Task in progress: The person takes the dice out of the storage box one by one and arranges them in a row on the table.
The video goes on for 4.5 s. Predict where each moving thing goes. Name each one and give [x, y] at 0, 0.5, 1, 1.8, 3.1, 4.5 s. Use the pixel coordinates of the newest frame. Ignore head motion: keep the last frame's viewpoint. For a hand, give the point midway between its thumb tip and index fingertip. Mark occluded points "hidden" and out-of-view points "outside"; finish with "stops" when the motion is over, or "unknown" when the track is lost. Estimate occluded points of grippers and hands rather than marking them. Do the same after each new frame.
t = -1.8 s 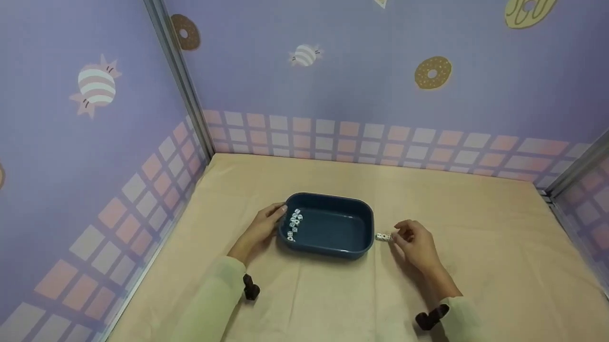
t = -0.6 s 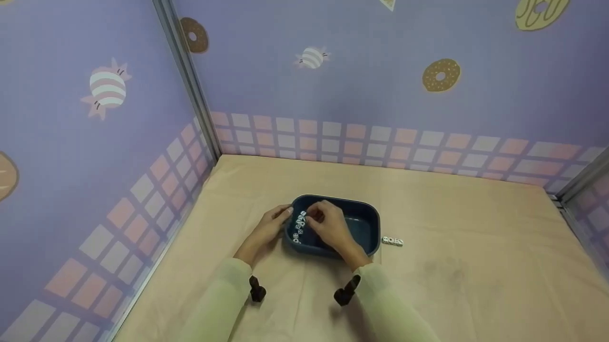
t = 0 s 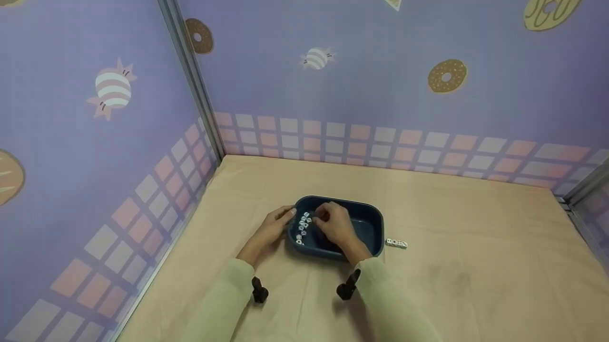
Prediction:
small white die: [309, 219] [309, 219] [309, 222] [312, 227] [413, 239] [410, 245]
right hand: [312, 213] [311, 215] [306, 219] [309, 222] [407, 237] [403, 243]

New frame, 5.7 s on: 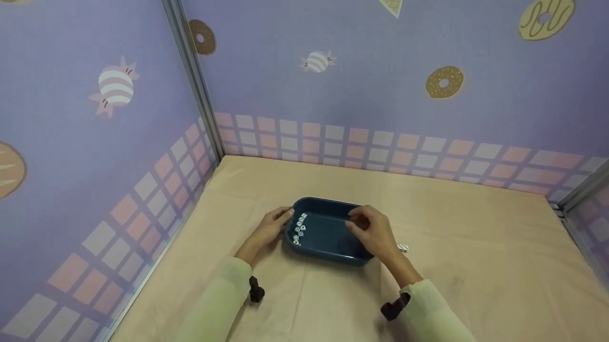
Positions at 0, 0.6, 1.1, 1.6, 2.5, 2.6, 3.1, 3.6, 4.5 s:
small white die: [304, 228] [304, 228] [304, 228] [304, 228] [304, 228] [304, 228] [304, 228] [304, 228] [310, 217]
right hand: [344, 216] [323, 204] [316, 208] [311, 219] [308, 220] [307, 217] [304, 218] [300, 223] [309, 213]

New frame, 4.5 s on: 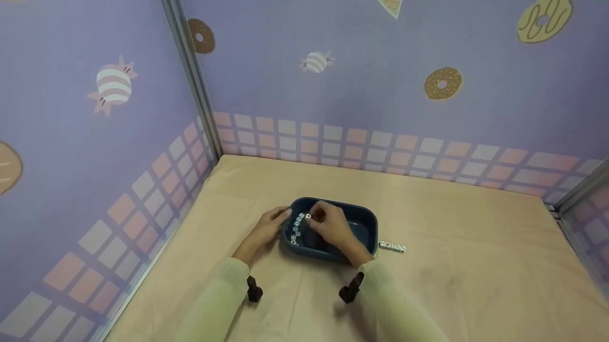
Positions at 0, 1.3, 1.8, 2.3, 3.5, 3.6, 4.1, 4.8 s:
small white die: [308, 217] [410, 248] stops
right hand: [307, 213] [405, 246] [403, 247] [401, 247] [325, 207] [321, 204] [300, 202] [299, 212]

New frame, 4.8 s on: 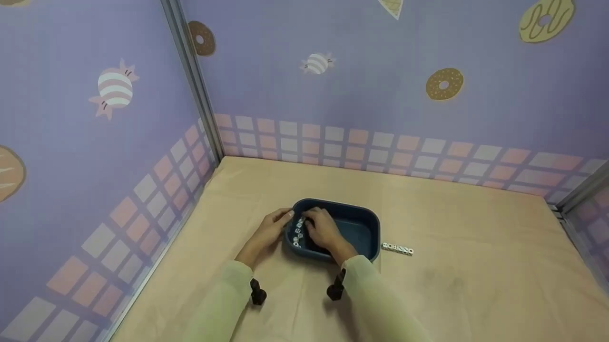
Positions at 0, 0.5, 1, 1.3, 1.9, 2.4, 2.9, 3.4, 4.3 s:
small white die: [304, 219] [307, 225] [312, 218] [328, 216] [410, 240] [417, 252] stops
right hand: [301, 214] [302, 221] [308, 214] [325, 213] [404, 237] [411, 249] [410, 249] [408, 250] [355, 211]

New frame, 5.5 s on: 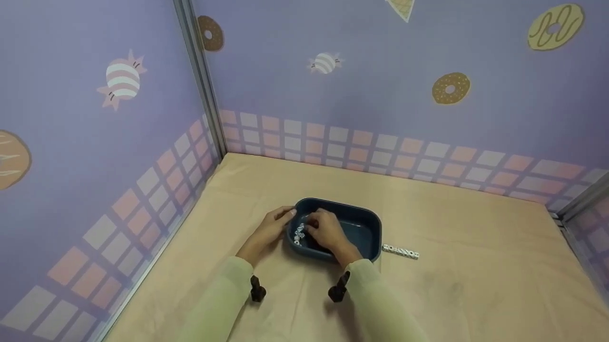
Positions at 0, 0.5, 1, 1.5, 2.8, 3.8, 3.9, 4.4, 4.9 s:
small white die: [303, 225] [302, 226] [306, 229] [326, 218] [423, 257] stops
right hand: [301, 220] [300, 223] [302, 224] [322, 214] [418, 253] [414, 254] [414, 254] [418, 246] [380, 229]

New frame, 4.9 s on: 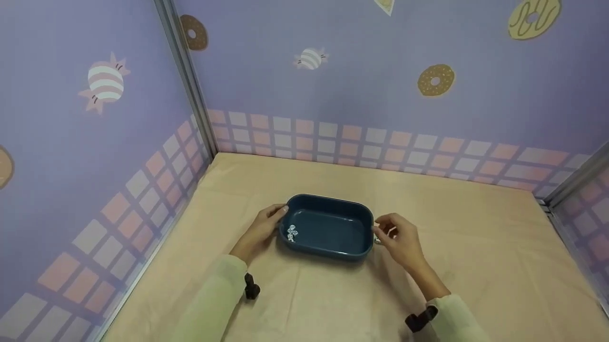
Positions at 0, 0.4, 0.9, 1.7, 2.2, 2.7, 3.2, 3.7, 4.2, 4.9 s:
small white die: [296, 233] [296, 233] [296, 233] [295, 233] [296, 234] [318, 224] [383, 219] [422, 237] [422, 248] [419, 248]
right hand: [371, 222] [330, 214] [306, 211] [291, 228] [293, 228] [315, 219] [377, 216] [416, 233] [419, 245] [414, 245]

